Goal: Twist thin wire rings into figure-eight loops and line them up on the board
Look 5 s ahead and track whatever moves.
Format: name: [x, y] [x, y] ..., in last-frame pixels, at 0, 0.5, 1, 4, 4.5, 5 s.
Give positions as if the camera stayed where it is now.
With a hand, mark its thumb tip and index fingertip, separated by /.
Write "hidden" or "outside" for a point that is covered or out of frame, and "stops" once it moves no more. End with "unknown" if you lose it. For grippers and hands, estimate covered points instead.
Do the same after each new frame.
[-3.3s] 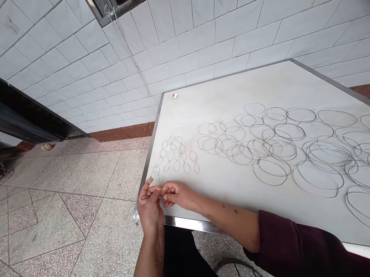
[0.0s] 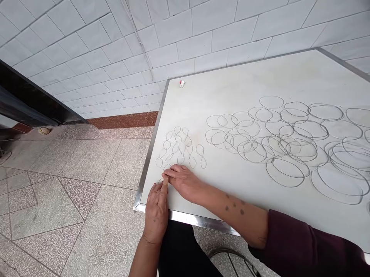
left hand: [165, 195]/[167, 179] [166, 197]/[164, 182] [162, 194]/[158, 181] unknown
right hand: [169, 182]/[165, 182] [169, 185]/[166, 187] [169, 184]/[160, 177] [293, 251]/[278, 246] [313, 216]/[296, 206] outside

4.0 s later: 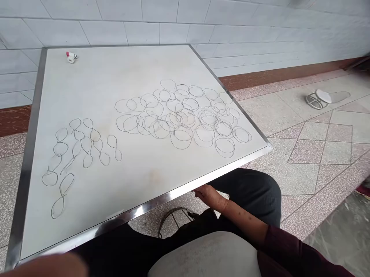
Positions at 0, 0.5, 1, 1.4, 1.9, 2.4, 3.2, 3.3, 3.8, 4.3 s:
thin wire ring: [225, 146] [225, 146] [225, 146] [220, 144] [216, 142] [215, 150] [194, 196] [195, 200] [196, 219] [198, 226]
right hand: [197, 191]/[190, 194] [192, 168]/[185, 165] [223, 157]/[217, 155] [228, 147]/[226, 151] [240, 141]/[236, 142] [246, 148]/[239, 151] [225, 193]/[213, 185] [224, 195]/[213, 188] [220, 216]/[210, 214] [213, 222]/[203, 221]

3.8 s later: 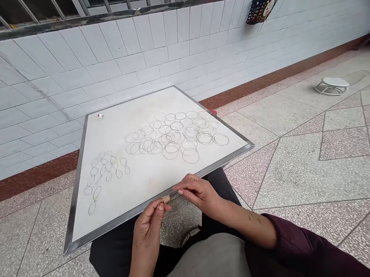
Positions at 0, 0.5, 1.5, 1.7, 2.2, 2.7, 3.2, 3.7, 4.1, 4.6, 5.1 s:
thin wire ring: [173, 202] [176, 207] [186, 217] [187, 218] [190, 221] [176, 204] [171, 202] [166, 200] stops
left hand: [163, 204]/[167, 199] [167, 205]/[172, 203] [175, 213]/[179, 213] [177, 215]/[177, 214] [177, 217]/[178, 215] [165, 208]/[163, 207] [162, 206]/[164, 207] [164, 206]/[168, 206] [166, 204]/[172, 202] [168, 204]/[172, 204] [168, 206]/[175, 208]
right hand: [180, 192]/[173, 190] [178, 198]/[171, 197] [178, 206]/[173, 205] [178, 207]/[173, 206] [178, 211]/[173, 210] [186, 195]/[176, 197] [180, 195]/[176, 200] [174, 204]/[167, 200] [167, 205]/[164, 201] [166, 205]/[166, 202] [167, 205]/[168, 203]

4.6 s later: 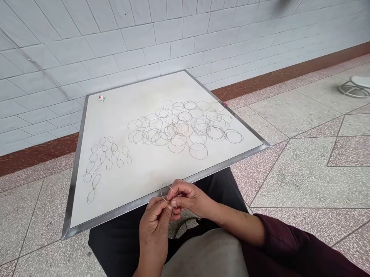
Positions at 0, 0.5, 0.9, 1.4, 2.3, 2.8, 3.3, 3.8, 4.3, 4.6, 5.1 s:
thin wire ring: [168, 198] [169, 198] [170, 198] [178, 208] [172, 197] [163, 189] [159, 189] [153, 187] [151, 184] stops
left hand: [173, 204]/[177, 203] [173, 206]/[180, 208] [173, 205]/[179, 206] [182, 210]/[186, 216] [175, 201]/[178, 207] [163, 193]/[167, 195] [159, 191]/[163, 195] [155, 189]/[159, 190] [151, 185]/[156, 186] stops
right hand: [171, 204]/[170, 201] [172, 205]/[173, 202] [173, 206]/[173, 201] [181, 218]/[163, 207] [174, 206]/[166, 200] [162, 197]/[160, 191] [159, 193]/[157, 189] [151, 189]/[154, 187] [147, 185]/[150, 183] [146, 185]/[151, 184] [144, 182]/[148, 183]

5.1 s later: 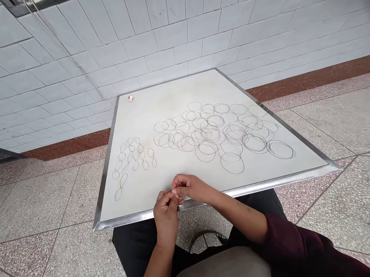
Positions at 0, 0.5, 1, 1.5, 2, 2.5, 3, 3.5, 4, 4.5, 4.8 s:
thin wire ring: [175, 192] [179, 195] [176, 200] [176, 200] [176, 201] [176, 202] [176, 202] [168, 200] [170, 201] [172, 198] [172, 197]
left hand: [178, 193]/[182, 196] [180, 198]/[182, 197] [176, 198]/[174, 194] [176, 199]/[172, 191] [176, 198]/[172, 193] [178, 200]/[173, 193] [180, 201]/[172, 189] [170, 196]/[161, 187] [173, 198]/[166, 190] [174, 197]/[165, 187] [173, 196]/[165, 187]
right hand: [171, 190]/[175, 191] [174, 194]/[176, 192] [174, 196]/[176, 195] [177, 194]/[174, 197] [176, 196]/[173, 196] [176, 197]/[171, 195] [177, 199]/[174, 189] [172, 209]/[171, 202] [178, 207]/[171, 203] [178, 201]/[174, 203] [178, 200]/[176, 202]

